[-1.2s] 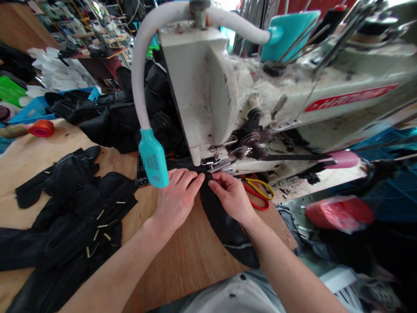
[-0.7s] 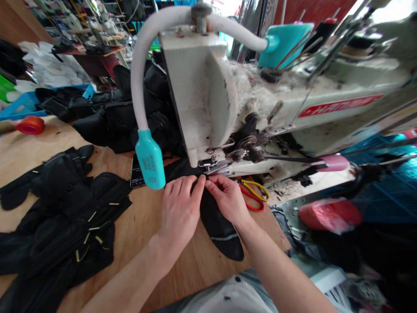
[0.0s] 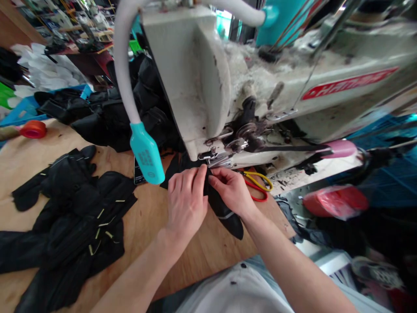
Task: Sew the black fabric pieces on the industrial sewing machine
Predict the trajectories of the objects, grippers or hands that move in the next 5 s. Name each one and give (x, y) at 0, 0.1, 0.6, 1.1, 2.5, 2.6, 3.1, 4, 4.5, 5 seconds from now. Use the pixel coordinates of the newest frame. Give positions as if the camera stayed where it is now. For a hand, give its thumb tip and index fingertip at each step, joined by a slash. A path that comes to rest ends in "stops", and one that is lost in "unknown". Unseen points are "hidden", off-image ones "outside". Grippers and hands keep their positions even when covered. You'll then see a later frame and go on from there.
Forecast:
black fabric piece: (211, 192) (205, 186) (211, 195) (210, 189) (205, 184) (205, 184) (200, 179) (197, 173) (184, 174) (179, 169)
left hand: (201, 186)/(204, 169) (197, 190)/(202, 173) (204, 185)/(212, 175) (199, 186)/(210, 179) (200, 173)/(206, 170) (198, 173)/(204, 170) (196, 169)/(202, 167) (178, 175)/(192, 167) (202, 189)/(207, 181) (206, 176)/(208, 176)

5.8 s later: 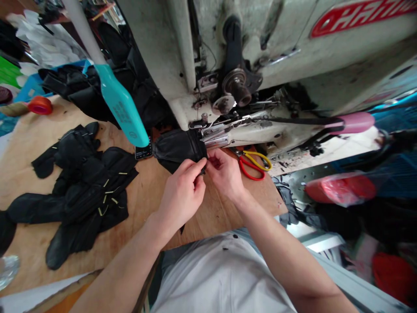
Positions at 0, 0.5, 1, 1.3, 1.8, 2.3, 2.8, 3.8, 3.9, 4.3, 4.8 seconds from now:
black fabric piece: (180, 150) (179, 144) (181, 143) (180, 144) (182, 141) (181, 144) (183, 141) (193, 139) (192, 139) stops
left hand: (198, 176)/(207, 160) (196, 170)/(202, 147) (193, 169)/(201, 152) (196, 162)/(203, 146) (192, 159)/(198, 147) (194, 167)/(200, 146) (197, 161)/(204, 148) (198, 158)/(205, 153) (198, 159)/(204, 154) (195, 161)/(204, 154) (199, 158)/(205, 153)
right hand: (206, 163)/(204, 163) (202, 153)/(201, 153) (201, 158)/(201, 161) (204, 154)/(202, 155) (199, 155)/(202, 158) (200, 151)/(202, 153) (203, 152)/(203, 153) (203, 159)/(203, 153) (206, 162)/(204, 157) (206, 162)/(206, 161) (202, 162)/(207, 159)

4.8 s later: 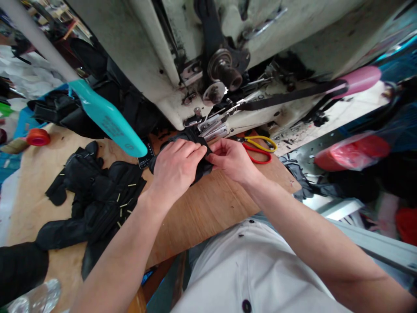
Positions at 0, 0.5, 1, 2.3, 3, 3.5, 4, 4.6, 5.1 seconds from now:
black fabric piece: (188, 139) (196, 158) (199, 164) (197, 151) (194, 145) (194, 148) (194, 150) (169, 140) (179, 148)
left hand: (201, 155)/(206, 148) (196, 148)/(201, 141) (202, 144)/(202, 139) (191, 146)/(196, 141) (186, 140)/(193, 137) (183, 140)/(190, 139) (183, 144)/(191, 141) (190, 150)/(196, 142) (197, 158)/(199, 142)
right hand: (205, 157)/(210, 154) (205, 153)/(207, 150) (207, 153)/(208, 151) (206, 148)/(208, 151) (202, 141)/(205, 148) (201, 142)/(204, 148) (200, 153)/(202, 150) (204, 156)/(206, 151) (202, 148)/(204, 153)

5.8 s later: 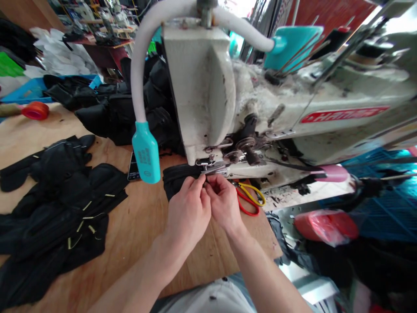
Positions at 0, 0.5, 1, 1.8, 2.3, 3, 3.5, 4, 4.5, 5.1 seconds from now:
black fabric piece: (179, 179) (189, 177) (190, 189) (195, 174) (188, 177) (189, 173) (178, 162) (182, 162) (179, 160) (180, 158)
left hand: (199, 188)/(204, 175) (191, 201)/(200, 185) (194, 175)/(199, 169) (196, 197)/(205, 191) (197, 204)/(204, 199) (199, 205)/(205, 200) (199, 190)/(206, 187) (199, 184)/(204, 183) (199, 186)/(203, 183) (194, 176)/(203, 168)
right hand: (204, 184)/(202, 184) (207, 183)/(205, 182) (215, 195)/(198, 191) (199, 183)/(200, 183) (211, 196)/(207, 192) (208, 202)/(206, 194) (205, 191)/(202, 184) (200, 189)/(203, 182) (206, 188)/(203, 186) (199, 179)/(204, 180)

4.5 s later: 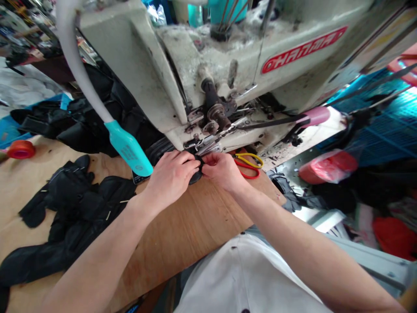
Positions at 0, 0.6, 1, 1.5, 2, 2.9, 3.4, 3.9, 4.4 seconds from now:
black fabric piece: (171, 150) (170, 149) (186, 167) (184, 167) (187, 167) (190, 165) (192, 172) (192, 178) (192, 181)
left hand: (196, 168)/(200, 164) (189, 160)/(195, 150) (188, 163)/(196, 157) (189, 164)/(197, 160) (193, 160)/(196, 159) (185, 164)/(194, 155) (187, 162)/(195, 154) (187, 161)/(193, 154) (187, 160)/(191, 154)
right hand: (203, 168)/(201, 167) (194, 162)/(200, 161) (198, 171)/(202, 165) (202, 170)/(201, 164) (199, 163)/(199, 163) (197, 168)/(200, 163) (197, 174)/(200, 166) (203, 168)/(202, 166) (206, 167)/(201, 169)

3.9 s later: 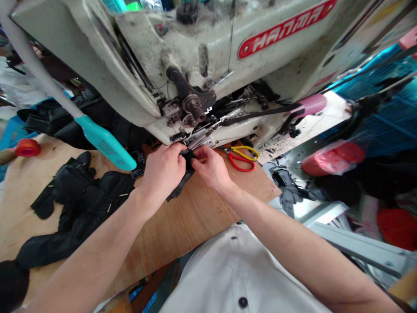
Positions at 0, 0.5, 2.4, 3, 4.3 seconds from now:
black fabric piece: (183, 171) (183, 175) (185, 174) (182, 156) (178, 166)
left hand: (177, 155)/(185, 148) (178, 154)/(183, 148) (184, 158)/(186, 153) (188, 157)/(191, 152) (176, 165)/(169, 151)
right hand: (195, 162)/(193, 160) (198, 160)/(193, 162) (193, 165)/(191, 160) (191, 160)/(190, 157) (186, 156)/(194, 159)

